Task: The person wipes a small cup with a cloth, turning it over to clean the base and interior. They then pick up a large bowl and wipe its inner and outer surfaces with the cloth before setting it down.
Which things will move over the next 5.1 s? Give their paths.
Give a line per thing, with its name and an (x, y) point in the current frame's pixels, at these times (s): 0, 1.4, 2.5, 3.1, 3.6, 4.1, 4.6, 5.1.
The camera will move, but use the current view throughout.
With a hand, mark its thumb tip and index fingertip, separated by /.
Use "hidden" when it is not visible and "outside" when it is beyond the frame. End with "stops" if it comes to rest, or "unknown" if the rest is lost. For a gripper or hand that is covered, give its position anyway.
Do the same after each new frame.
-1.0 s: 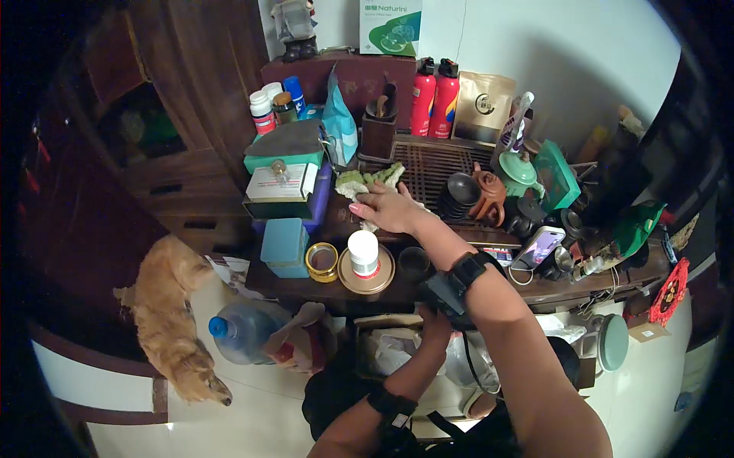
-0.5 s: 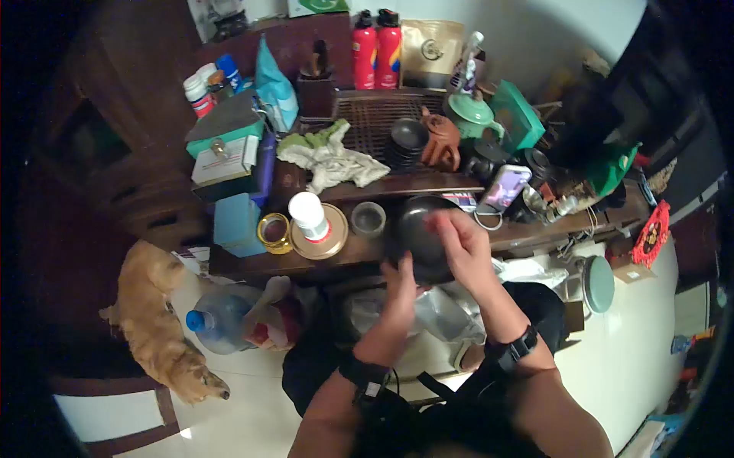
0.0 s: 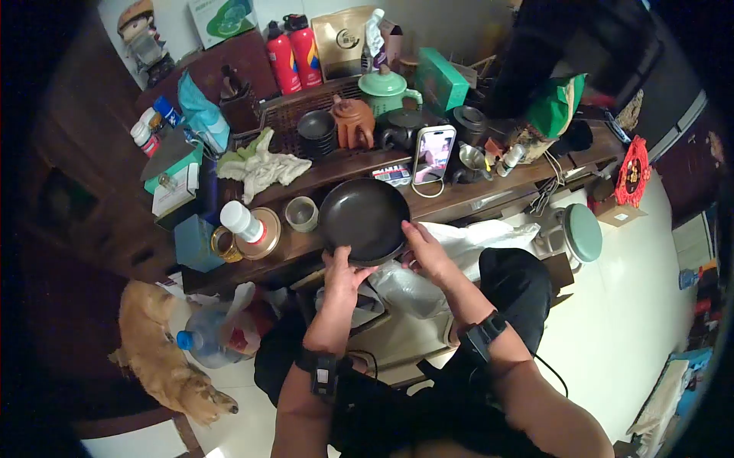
large black bowl: (364, 221) (448, 287) (407, 283) (411, 272) (415, 268) (410, 259) (390, 242) (375, 235)
left hand: (347, 244)/(343, 240) (358, 248)/(361, 255) (343, 245)/(340, 247) (342, 242)/(336, 239) (348, 243)/(345, 243) (343, 241)/(339, 237) (320, 228)/(314, 224) (313, 232)/(309, 229)
right hand: (402, 226)/(404, 230) (479, 299)/(474, 286) (447, 291)/(440, 284) (451, 283)/(444, 275) (455, 278)/(447, 273) (450, 271)/(444, 261) (428, 253)/(425, 248) (413, 245)/(407, 239)

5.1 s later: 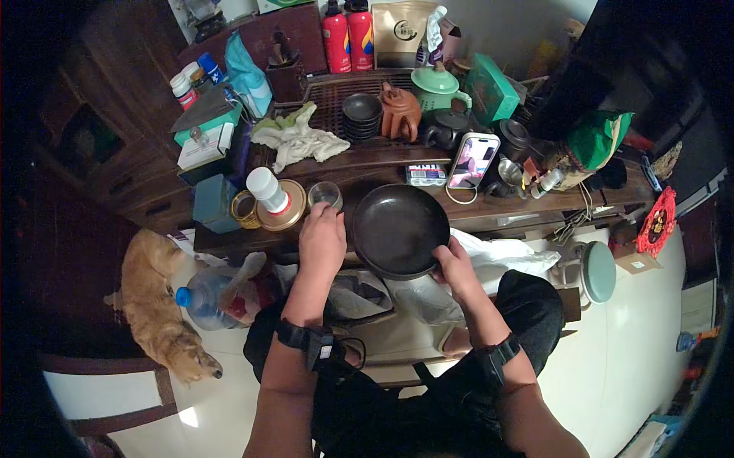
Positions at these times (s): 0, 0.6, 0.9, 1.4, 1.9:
large black bowl: (400, 230) (397, 218) (394, 213) stops
left hand: (340, 214)/(336, 210) (361, 224)/(345, 222) (365, 237)/(349, 225) stops
right hand: (436, 248)/(432, 241) (434, 234)/(430, 229) (434, 218)/(428, 222) (443, 175)/(428, 180) (434, 185)/(433, 189)

